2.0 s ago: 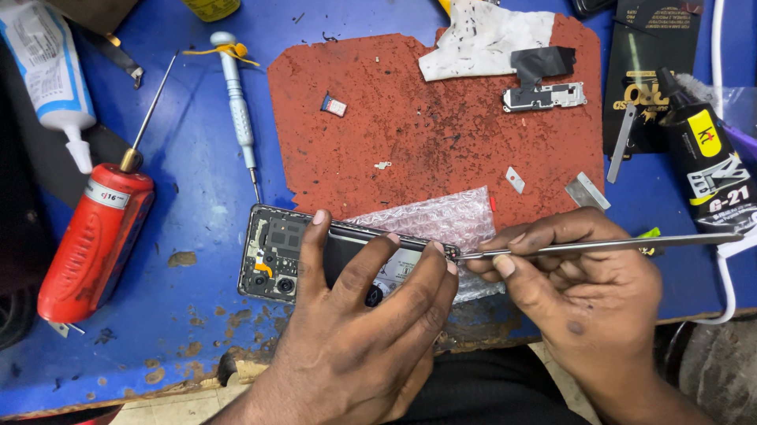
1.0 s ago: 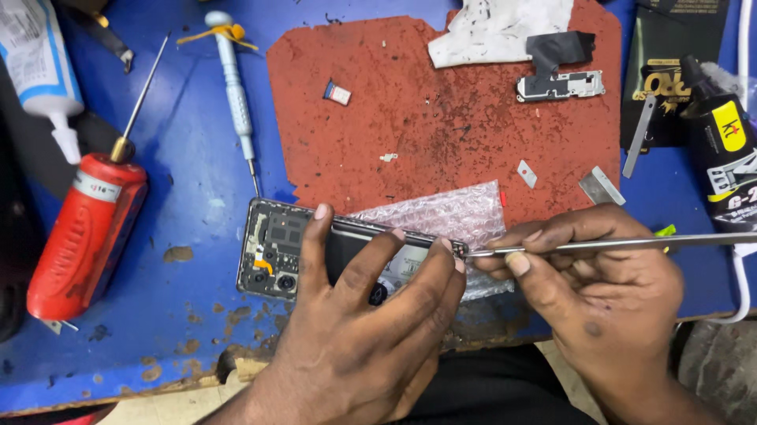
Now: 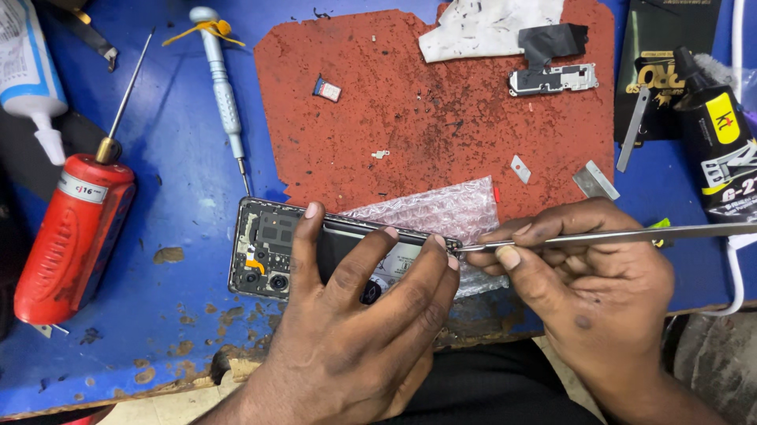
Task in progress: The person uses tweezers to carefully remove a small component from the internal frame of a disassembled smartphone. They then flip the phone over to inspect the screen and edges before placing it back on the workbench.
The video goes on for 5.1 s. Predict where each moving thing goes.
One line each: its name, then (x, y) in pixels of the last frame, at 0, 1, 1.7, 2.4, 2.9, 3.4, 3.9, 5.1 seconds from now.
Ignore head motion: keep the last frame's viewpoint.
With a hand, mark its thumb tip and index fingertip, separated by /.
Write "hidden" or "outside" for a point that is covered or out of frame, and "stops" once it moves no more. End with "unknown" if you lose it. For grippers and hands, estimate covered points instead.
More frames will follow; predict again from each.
long metal tweezers: (609, 237) (608, 271) (608, 286) (597, 306) (601, 312) (605, 308) (613, 300) (694, 318)
left hand: (427, 339)/(446, 275) (424, 338)/(445, 273) (425, 329)/(430, 262) (400, 267)/(425, 230) (440, 251)/(444, 233) (443, 244)/(443, 227) (443, 243)/(448, 216) (401, 246)/(438, 225)
right hand: (515, 253)/(530, 235) (507, 268)/(527, 248) (507, 272)/(525, 256) (494, 270)/(514, 260) (493, 274)/(510, 262) (497, 271)/(515, 260) (506, 268)/(526, 254) (617, 285)/(614, 275)

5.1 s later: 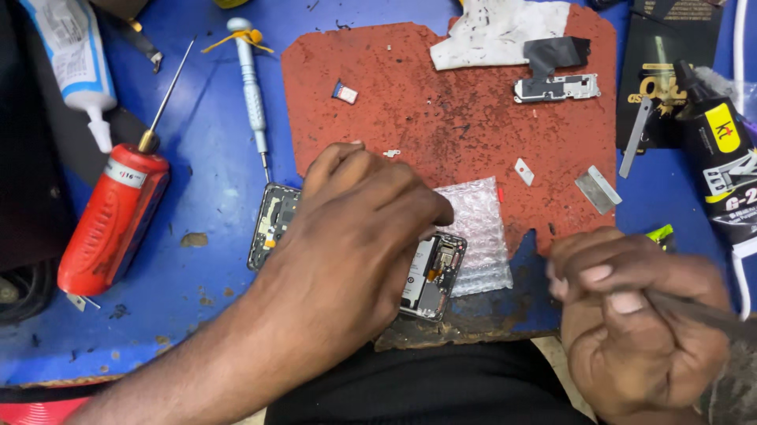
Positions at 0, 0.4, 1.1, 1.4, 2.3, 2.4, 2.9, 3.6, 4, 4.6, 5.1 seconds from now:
black smartphone with open back: (356, 253) (347, 255) (343, 253) (343, 252) (343, 255) (345, 254) (347, 251) (347, 251) (350, 253) (345, 258) (337, 276)
long metal tweezers: (686, 309) (556, 366) (493, 360) (496, 353) (496, 325) (500, 342) (480, 341) (479, 335) (518, 276) (582, 179) (597, 239)
left hand: (401, 241)/(435, 220) (404, 330)/(425, 282) (405, 325)/(423, 283) (404, 324)/(419, 285) (408, 317)/(413, 283) (409, 316)/(412, 282) (406, 321)/(404, 293) (402, 322)/(407, 293) (409, 323)/(409, 298) (427, 335)/(429, 276) (200, 337)/(155, 310)
right hand: (611, 279)/(607, 268) (497, 281)/(495, 257) (466, 301)/(454, 268) (469, 300)/(449, 267) (482, 283)/(458, 252) (477, 297)/(454, 260) (455, 303)/(437, 263) (461, 300)/(435, 254) (563, 220)/(572, 167) (592, 187)/(604, 162) (397, 332)/(357, 270)

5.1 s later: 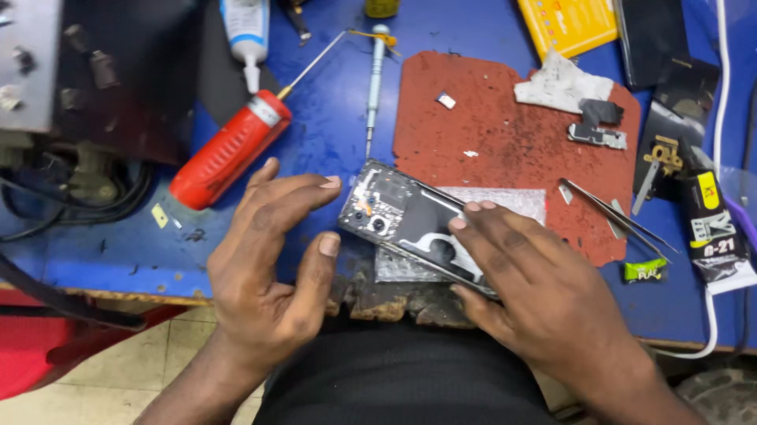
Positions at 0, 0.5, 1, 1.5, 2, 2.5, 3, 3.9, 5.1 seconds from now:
black smartphone with open back: (426, 230) (439, 204) (441, 204) (446, 219) (454, 214) (454, 212) (456, 213) (468, 221) (466, 230)
left hand: (330, 234)/(327, 189) (329, 238)/(307, 179) (428, 205)/(429, 150) (449, 209)/(448, 163) (458, 209)/(456, 159) (460, 206)/(460, 161) (463, 205)/(464, 163) (476, 222)/(474, 182) (480, 228)/(475, 189)
right hand: (459, 294)/(457, 218) (479, 244)/(481, 201) (491, 250)/(531, 182) (488, 267)/(522, 207) (491, 264)/(529, 206) (489, 264)/(522, 206) (491, 264)/(524, 206) (495, 263)/(531, 210) (497, 268)/(529, 214)

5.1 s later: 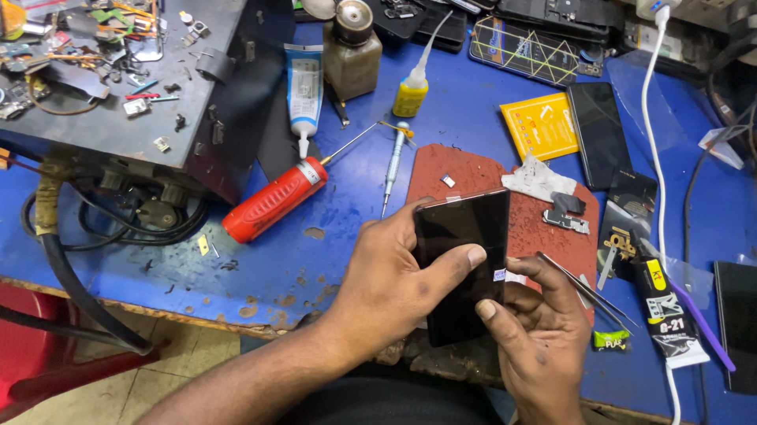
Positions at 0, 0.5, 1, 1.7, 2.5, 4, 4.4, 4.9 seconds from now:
black smartphone with open back: (462, 267) (461, 264) (459, 262) (457, 258) (446, 263) (440, 266) (439, 267) (436, 241)
left hand: (475, 253)/(470, 230) (473, 247)/(468, 217) (474, 244)/(468, 218) (472, 241)/(469, 213) (358, 192)/(480, 204) (357, 221)/(449, 174) (367, 215)/(450, 182) (357, 182)/(434, 158)
right hand: (486, 307)/(510, 262) (483, 307)/(507, 260) (483, 305)/(507, 260) (481, 304)/(506, 258) (471, 311)/(502, 269) (464, 312)/(489, 265) (462, 314)/(487, 265) (506, 300)/(528, 256)

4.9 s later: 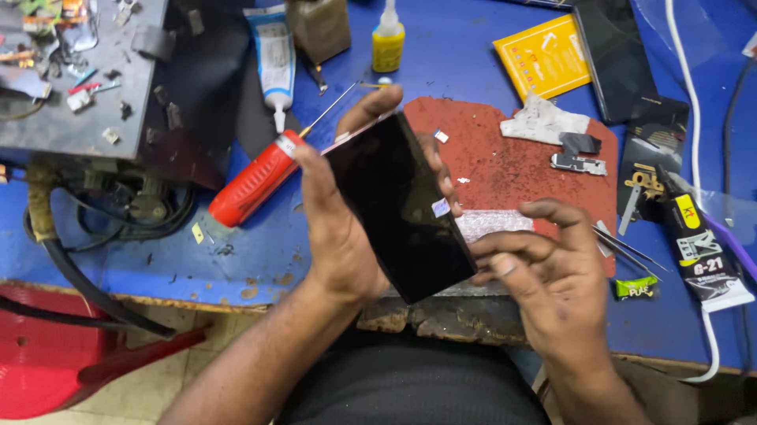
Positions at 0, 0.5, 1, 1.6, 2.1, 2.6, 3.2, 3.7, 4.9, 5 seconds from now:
black smartphone with open back: (399, 205) (403, 112) (398, 49) (384, 7) (400, 32) (396, 33) (389, 36) (397, 41) (406, 58) (407, 59)
bubble wrap pouch: (483, 236) (483, 236) (483, 236) (467, 231) (674, 81) (644, 63) stops
left hand: (289, 153)/(392, 113) (305, 3)/(425, 45) outside outside outside outside outside outside outside outside
right hand: (501, 259)/(525, 209) (698, 150)/(727, 121) (513, 209)/(516, 189) (485, 247)/(470, 218) (730, 89)/outside (649, 98)/(647, 84) (632, 108)/(626, 91) (615, 107)/(617, 95) (607, 96)/(611, 88) (606, 97)/(612, 89)

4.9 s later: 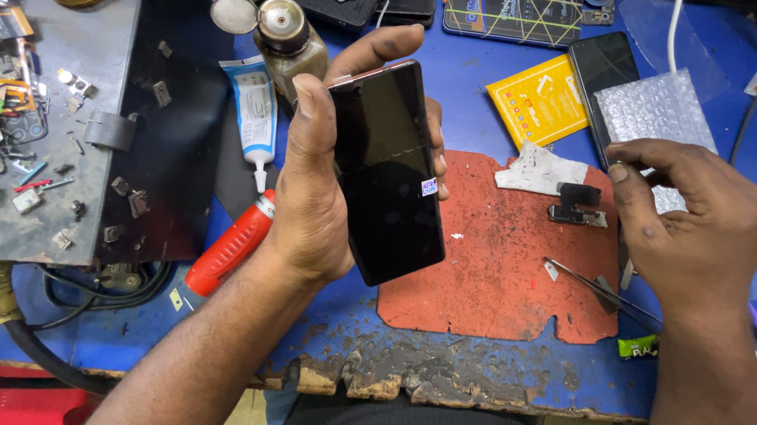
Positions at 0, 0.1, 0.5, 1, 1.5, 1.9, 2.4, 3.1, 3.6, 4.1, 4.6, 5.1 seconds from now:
left hand: (295, 85)/(411, 50) (297, 82)/(411, 51) (298, 85)/(412, 55) (300, 88)/(412, 55) (301, 94)/(411, 61) (303, 104)/(410, 60) (302, 105)/(411, 70) (304, 96)/(412, 64) (301, 106)/(411, 63) (305, 105)/(414, 64) (307, 107)/(414, 63) (312, 106)/(417, 65)

